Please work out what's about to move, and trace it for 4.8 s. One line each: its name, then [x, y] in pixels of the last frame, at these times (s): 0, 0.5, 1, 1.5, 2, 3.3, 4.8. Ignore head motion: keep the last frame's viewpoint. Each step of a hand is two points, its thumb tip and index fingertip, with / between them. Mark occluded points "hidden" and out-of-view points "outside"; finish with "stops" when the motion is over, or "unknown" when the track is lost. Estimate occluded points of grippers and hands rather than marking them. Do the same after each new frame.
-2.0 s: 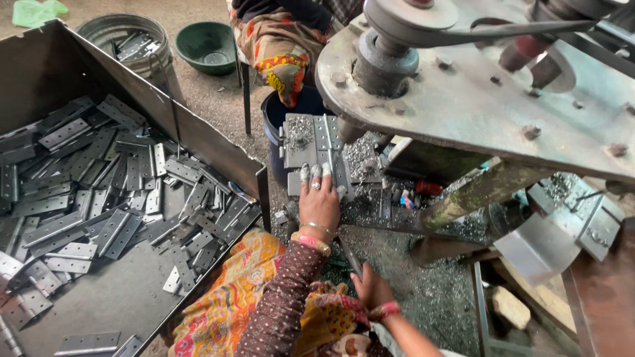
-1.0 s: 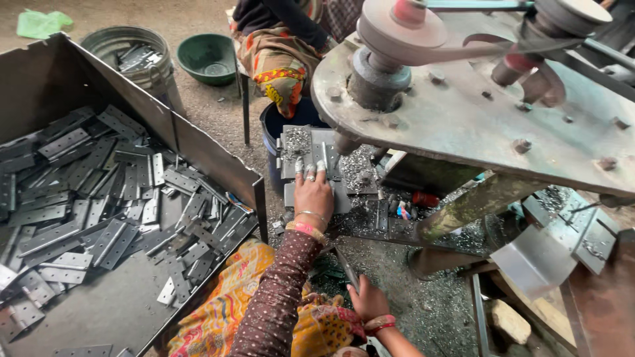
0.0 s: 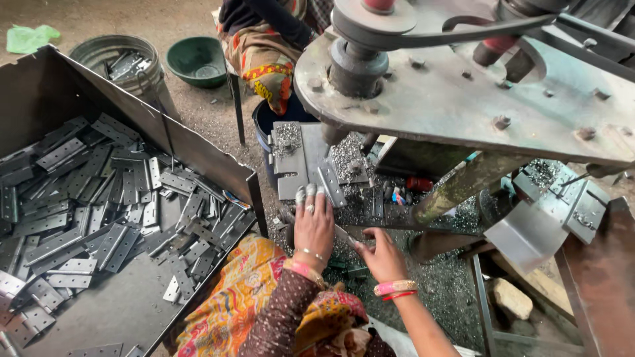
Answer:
steel drill press lever: [347, 239] [347, 239] [348, 241] [347, 259] [347, 253] [371, 233] [348, 237]
steel hinge: [326, 184] [307, 172] [324, 178] [321, 173] [319, 161] [317, 144] [317, 144]
steel hinge: [116, 248] [116, 248] [116, 248] [116, 248] [116, 248] [116, 248] [325, 184]
left hand: [326, 211]/[323, 194] [327, 187]/[325, 182] [327, 195]/[317, 173] [324, 193]/[318, 180] [322, 184]/[319, 180] [214, 208]/[201, 197] [335, 215]/[323, 211]
right hand: [358, 245]/[368, 233] [362, 245]/[372, 233] [360, 246]/[369, 236] [347, 277]/[356, 265] [348, 272]/[359, 270] [384, 235]/[392, 221] [356, 242]/[363, 234]

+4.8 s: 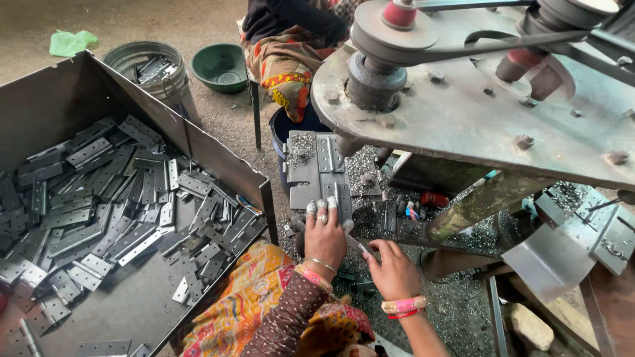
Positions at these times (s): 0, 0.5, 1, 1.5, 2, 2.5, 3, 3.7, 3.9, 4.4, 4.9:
steel drill press lever: [357, 247] [354, 265] [358, 266] [357, 264] [355, 265] [357, 249] [354, 246] [354, 247] [357, 267] [356, 267] [360, 271]
steel hinge: [329, 154] [325, 144] [325, 136] hidden hidden hidden hidden hidden hidden hidden hidden
steel hinge: [335, 193] [331, 178] [331, 168] [329, 160] [327, 150] [338, 197] [313, 178] [332, 180] [334, 182] [334, 180] [334, 173]
left hand: [346, 224]/[333, 220] [338, 202]/[330, 203] [337, 192]/[332, 194] [333, 184]/[330, 184] [330, 182]/[327, 187] [339, 227]/[335, 218] [335, 196]/[332, 187] [335, 206]/[331, 195] [335, 202]/[331, 193] [334, 208]/[332, 200] [335, 196]/[335, 194]
right hand: [366, 253]/[373, 245] [359, 279]/[369, 277] [360, 283]/[371, 279] [358, 284]/[370, 282] [356, 285]/[368, 277] [365, 254]/[381, 237] [367, 255]/[383, 237] [364, 261]/[378, 247] [355, 279]/[368, 271] [358, 287]/[368, 284] [361, 286]/[373, 278]

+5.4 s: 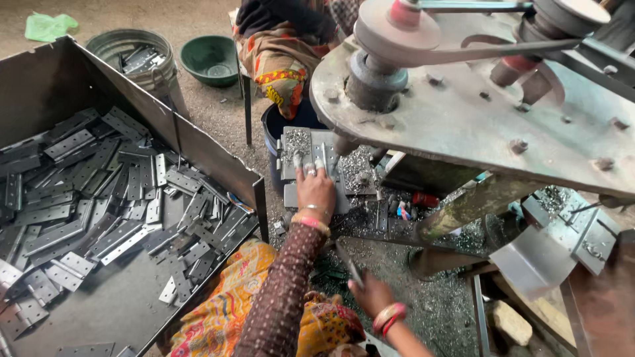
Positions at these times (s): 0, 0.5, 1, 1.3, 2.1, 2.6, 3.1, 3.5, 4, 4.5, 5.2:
steel drill press lever: [350, 266] [352, 266] [370, 232] [383, 236] [360, 249] [355, 244] [347, 261] [345, 268] [347, 266] [347, 266] [352, 248]
steel hinge: [324, 160] [328, 150] [327, 147] [327, 147] [327, 147] [327, 147] [330, 141] [324, 137] hidden hidden hidden
steel hinge: [71, 271] [71, 271] [71, 271] [67, 260] [331, 191] [335, 181] [334, 176] [328, 170] [328, 159] [328, 150] [337, 208]
left hand: [327, 186]/[325, 186] [333, 183]/[330, 185] [246, 203]/[238, 192] [103, 249]/[98, 243] [350, 220]/[349, 207] [333, 207]/[328, 196] [330, 203]/[327, 193] [326, 193]/[321, 188] [323, 189]/[319, 186] [326, 178]/[323, 179] [342, 216]/[341, 207]
right hand: [352, 283]/[364, 277] [352, 283]/[365, 273] [373, 251]/[380, 248] [389, 228]/[398, 222] [369, 253]/[376, 240] [362, 251]/[371, 239] [345, 284]/[356, 274] [348, 283]/[357, 280] [346, 284]/[359, 276] [347, 283]/[358, 279] [365, 251]/[379, 235]

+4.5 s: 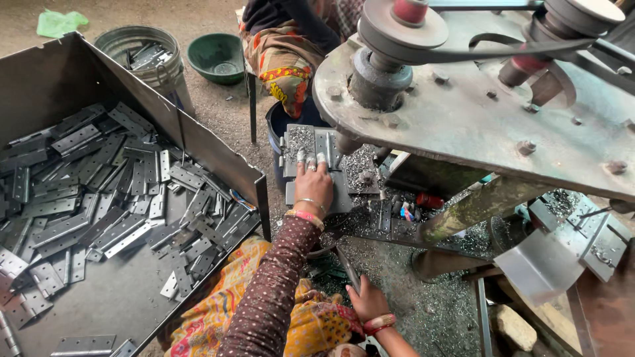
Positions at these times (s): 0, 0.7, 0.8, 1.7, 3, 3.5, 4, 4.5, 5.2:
steel drill press lever: [347, 268] [351, 250] [352, 250] [343, 264] [354, 263] [364, 261] [383, 236] [382, 234] [353, 237]
steel hinge: [327, 150] [333, 208] [331, 189] [329, 176] [327, 160] [331, 150] stops
steel hinge: hidden hidden hidden hidden hidden hidden hidden [106, 242] [305, 175]
left hand: [326, 179]/[324, 180] [340, 217]/[339, 208] [343, 202]/[339, 197] [332, 199]/[326, 188] [332, 191]/[329, 188] [334, 197]/[331, 195] [108, 222]/[103, 206] [117, 247]/[112, 234] [300, 192]/[297, 173]
right hand: [346, 285]/[358, 281] [363, 253]/[379, 237] [363, 252]/[379, 237] [347, 281]/[358, 269] [356, 281]/[369, 276] [359, 278]/[369, 271] [389, 227]/[401, 219] [392, 235]/[401, 223] [368, 243]/[376, 232]

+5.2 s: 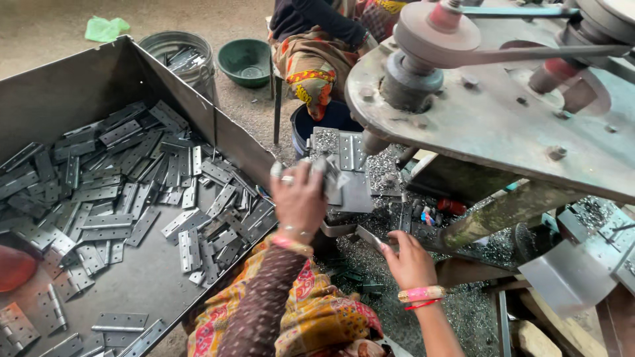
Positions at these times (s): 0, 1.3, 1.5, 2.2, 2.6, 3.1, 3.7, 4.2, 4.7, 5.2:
steel drill press lever: [369, 238] [363, 269] [371, 259] [365, 271] [372, 263] [369, 248] [370, 249] [369, 249] [365, 259] [365, 261]
steel hinge: [325, 175] [353, 180] [351, 175] [350, 161] [351, 152] [354, 185] [330, 184] [354, 187] [352, 174] [354, 172]
left hand: [320, 190]/[317, 172] [351, 203]/[348, 188] [352, 194]/[348, 183] [349, 188]/[346, 185] [350, 183]/[347, 181] [351, 216]/[348, 208] [355, 204]/[354, 197] [359, 203]/[347, 183] [350, 197]/[346, 184] [350, 201]/[347, 190]
right hand: [384, 244]/[392, 234] [363, 288]/[374, 283] [372, 283]/[387, 277] [364, 288]/[375, 285] [372, 282]/[384, 279] [381, 256]/[394, 244] [382, 257]/[395, 243] [381, 256]/[393, 245] [365, 282]/[378, 277] [363, 282]/[373, 279]

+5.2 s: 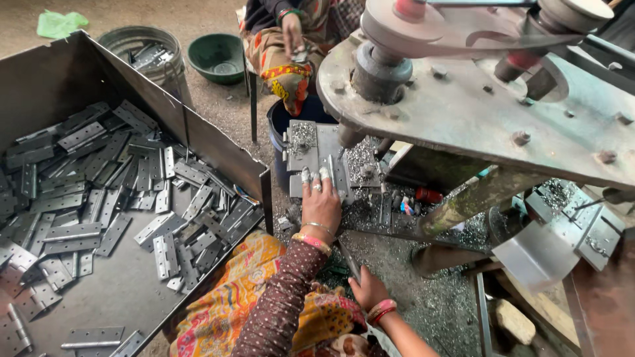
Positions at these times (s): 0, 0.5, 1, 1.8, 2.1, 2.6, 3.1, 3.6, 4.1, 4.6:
steel drill press lever: [350, 261] [351, 263] [352, 266] [365, 250] [366, 250] [357, 250] [355, 253] stops
steel hinge: [333, 173] [333, 166] [331, 160] [331, 150] [331, 150] [331, 150] [332, 146] [332, 140] [330, 131] hidden
steel hinge: [166, 256] [166, 256] [166, 256] [166, 256] [163, 251] [292, 178] [339, 180] [337, 172] [334, 162] [333, 153]
left hand: [331, 202]/[328, 190] [332, 192]/[329, 180] [335, 189]/[330, 182] [264, 205]/[252, 195] [176, 251]/[167, 250] [295, 196]/[293, 179] [335, 204]/[331, 186] [341, 191]/[332, 185] [334, 190]/[332, 191] [330, 185]/[330, 185]
right hand: [349, 281]/[358, 277] [349, 285]/[359, 278] [350, 285]/[361, 278] [367, 267]/[378, 265] [364, 265]/[377, 261] [359, 268]/[371, 258] [358, 272]/[372, 267] stops

